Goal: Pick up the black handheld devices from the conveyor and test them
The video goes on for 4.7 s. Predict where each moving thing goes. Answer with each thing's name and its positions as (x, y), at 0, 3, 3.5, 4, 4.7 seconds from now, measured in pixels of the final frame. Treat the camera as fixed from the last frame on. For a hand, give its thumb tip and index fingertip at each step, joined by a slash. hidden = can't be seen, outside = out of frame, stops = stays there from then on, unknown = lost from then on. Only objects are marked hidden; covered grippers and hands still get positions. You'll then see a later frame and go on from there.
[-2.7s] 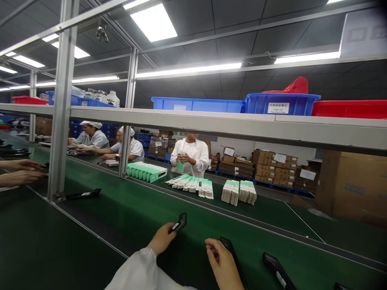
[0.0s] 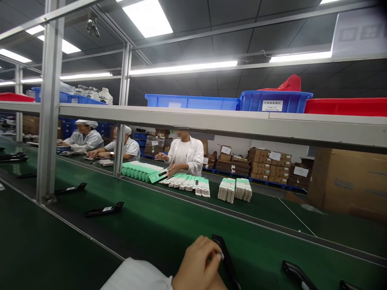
black handheld thermometer: (104, 210) (104, 210) (104, 210) (177, 235) (195, 243)

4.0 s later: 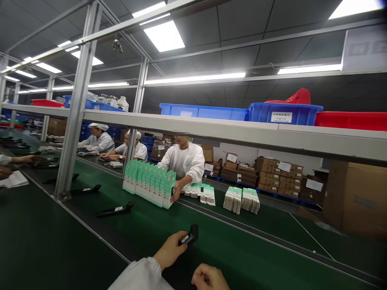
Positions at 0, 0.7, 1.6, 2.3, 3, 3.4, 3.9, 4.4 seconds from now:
black handheld thermometer: (186, 238) (206, 245) (216, 248) (221, 253) outside stops
black handheld thermometer: (115, 210) (115, 210) (115, 210) (115, 210) (165, 233) (191, 233) (211, 229) (219, 239)
left hand: (183, 246)/(188, 235) (202, 232)/(210, 238) (191, 225)/(197, 234) (199, 239)/(201, 243) (155, 241)/(163, 232) (187, 225)/(195, 228) (211, 241)/(208, 230) (214, 244)/(212, 232)

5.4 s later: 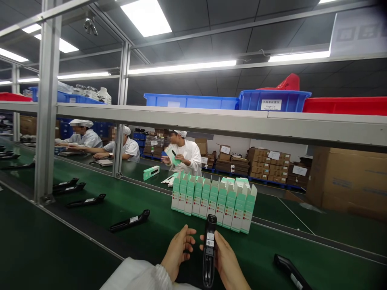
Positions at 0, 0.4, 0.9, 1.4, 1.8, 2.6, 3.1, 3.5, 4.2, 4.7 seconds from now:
black handheld thermometer: (209, 250) (216, 240) (222, 250) (243, 261) (243, 261) (243, 261) (243, 261) (243, 261) (243, 261) hidden
black handheld thermometer: (130, 222) (130, 222) (130, 222) (163, 227) (179, 234) (211, 230) (209, 244) (212, 253) (211, 246) (321, 270)
black handheld thermometer: (86, 201) (86, 201) (86, 201) (86, 201) (86, 201) (86, 201) (86, 201) (86, 201) (86, 201) (157, 229)
left hand: (189, 224)/(195, 232) (197, 236)/(199, 240) (181, 235)/(185, 226) (167, 230)/(169, 223) (185, 217)/(194, 225) (207, 236)/(204, 222) (181, 219)/(188, 225) (185, 221)/(190, 228) (191, 231)/(191, 229) (158, 235)/(162, 229)
right hand: (216, 229)/(206, 233) (213, 241)/(213, 237) (208, 244)/(205, 237) (205, 249)/(200, 244) (203, 239)/(200, 239) (210, 230)/(202, 229) (211, 232)/(203, 232) (214, 230)/(204, 238) (211, 245)/(208, 235) (203, 248)/(199, 242)

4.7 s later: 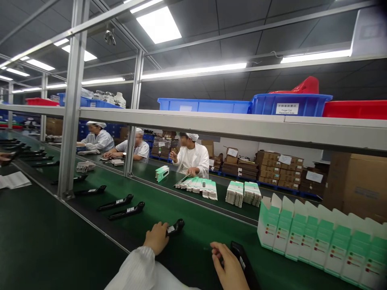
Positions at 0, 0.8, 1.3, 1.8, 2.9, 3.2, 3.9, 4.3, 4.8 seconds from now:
black handheld thermometer: (171, 230) (202, 217) (220, 232) (224, 243) (230, 242) (337, 287) stops
black handheld thermometer: (126, 212) (126, 212) (126, 212) (150, 225) (212, 229) (220, 230) (221, 243) (222, 252) (224, 241)
black handheld thermometer: (115, 203) (115, 203) (115, 203) (115, 203) (115, 203) (115, 203) (176, 226) (195, 236) (210, 227)
left hand: (169, 235)/(172, 229) (204, 226)/(203, 223) (220, 245)/(217, 229) (167, 223)/(168, 208) (208, 230)/(210, 230) (219, 242)/(213, 225) (169, 235)/(174, 224) (193, 222)/(200, 230) (210, 235)/(210, 231)
right hand: (214, 252)/(209, 246) (222, 236)/(214, 236) (220, 231)/(209, 231) (222, 235)/(213, 237) (223, 242)/(226, 233) (223, 230)/(212, 230) (223, 236)/(214, 237) (217, 239)/(212, 249) (218, 242)/(218, 232)

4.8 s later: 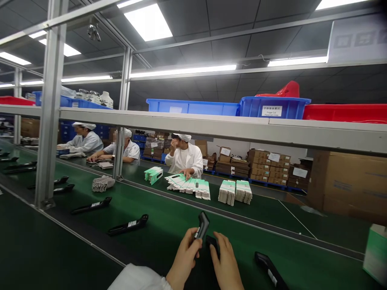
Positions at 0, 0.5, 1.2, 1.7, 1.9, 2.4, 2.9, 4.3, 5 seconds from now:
black handheld thermometer: (212, 244) (224, 251) (254, 268) (254, 268) (254, 268) (254, 268) (254, 268) hidden hidden
black handheld thermometer: (200, 230) (208, 246) (208, 253) (212, 250) (212, 243) (237, 254) (279, 273) stops
black handheld thermometer: (128, 226) (128, 226) (174, 231) (193, 245) (198, 236) (207, 247) (207, 253) (249, 267) (249, 267)
black handheld thermometer: (92, 206) (92, 206) (92, 206) (92, 206) (92, 206) (92, 206) (92, 206) (170, 228) (195, 237)
left hand: (202, 237)/(201, 233) (198, 232)/(201, 230) (172, 236)/(175, 229) (192, 226)/(202, 235) (199, 233)/(202, 234) (200, 232)/(203, 231) (186, 223)/(193, 233) (168, 232)/(170, 229) (197, 229)/(200, 229)
right hand: (210, 243)/(210, 234) (215, 235)/(207, 235) (212, 238)/(204, 246) (208, 257)/(210, 243) (209, 245)/(210, 235) (214, 234)/(205, 234) (213, 236)/(202, 240) (202, 255)/(195, 252) (208, 239)/(202, 240)

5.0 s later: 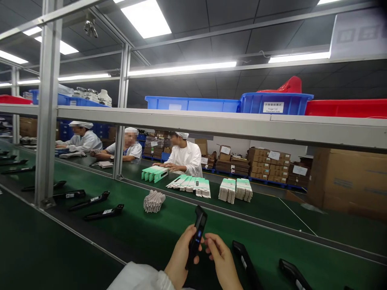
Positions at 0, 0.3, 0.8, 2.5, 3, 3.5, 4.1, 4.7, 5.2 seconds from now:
black handheld thermometer: (196, 235) (208, 237) (208, 247) (235, 255) stops
black handheld thermometer: (104, 213) (104, 213) (104, 213) (104, 213) (152, 235) (177, 238) (207, 242) (208, 256) (215, 261)
black handheld thermometer: (90, 201) (90, 201) (90, 201) (90, 201) (90, 201) (90, 201) (90, 201) (143, 236) (181, 237)
left hand: (197, 227)/(200, 227) (211, 244)/(205, 226) (185, 221)/(190, 227) (190, 246)/(196, 244) (148, 242)/(157, 230) (180, 216)/(189, 221) (209, 240)/(202, 222) (167, 229)/(168, 214) (181, 226)/(185, 230)

